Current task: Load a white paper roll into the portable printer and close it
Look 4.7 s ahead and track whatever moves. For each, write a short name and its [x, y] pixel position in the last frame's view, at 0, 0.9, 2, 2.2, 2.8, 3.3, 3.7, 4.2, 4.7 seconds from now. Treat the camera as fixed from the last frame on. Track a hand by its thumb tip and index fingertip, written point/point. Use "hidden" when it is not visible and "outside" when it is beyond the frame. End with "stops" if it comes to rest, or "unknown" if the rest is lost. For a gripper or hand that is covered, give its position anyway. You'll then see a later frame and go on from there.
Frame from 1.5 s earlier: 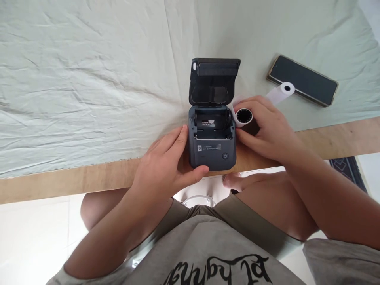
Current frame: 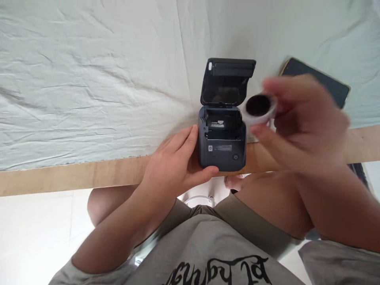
white paper roll with wide black core: [258, 112] [225, 135] hidden hidden hidden hidden [222, 130] [223, 130] hidden
left hand: [215, 165]/[199, 126] [213, 142]/[204, 124] [210, 152]/[211, 124] [217, 163]/[198, 120] [223, 173]/[200, 124] [218, 161]/[194, 123] [217, 162]/[197, 125] stops
right hand: [245, 125]/[244, 94] [245, 137]/[233, 145] [226, 130]/[219, 108] [245, 121]/[233, 104] [243, 131]/[227, 100] [240, 134]/[236, 111] [250, 106]/[245, 97] [228, 124]/[235, 126] unknown

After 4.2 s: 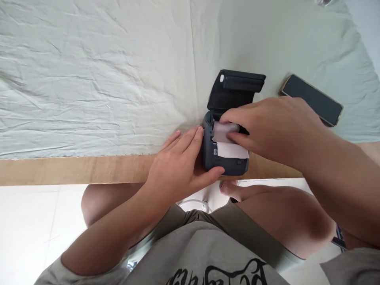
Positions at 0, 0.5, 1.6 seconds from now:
white paper roll with wide black core: [227, 135] hidden [260, 121]

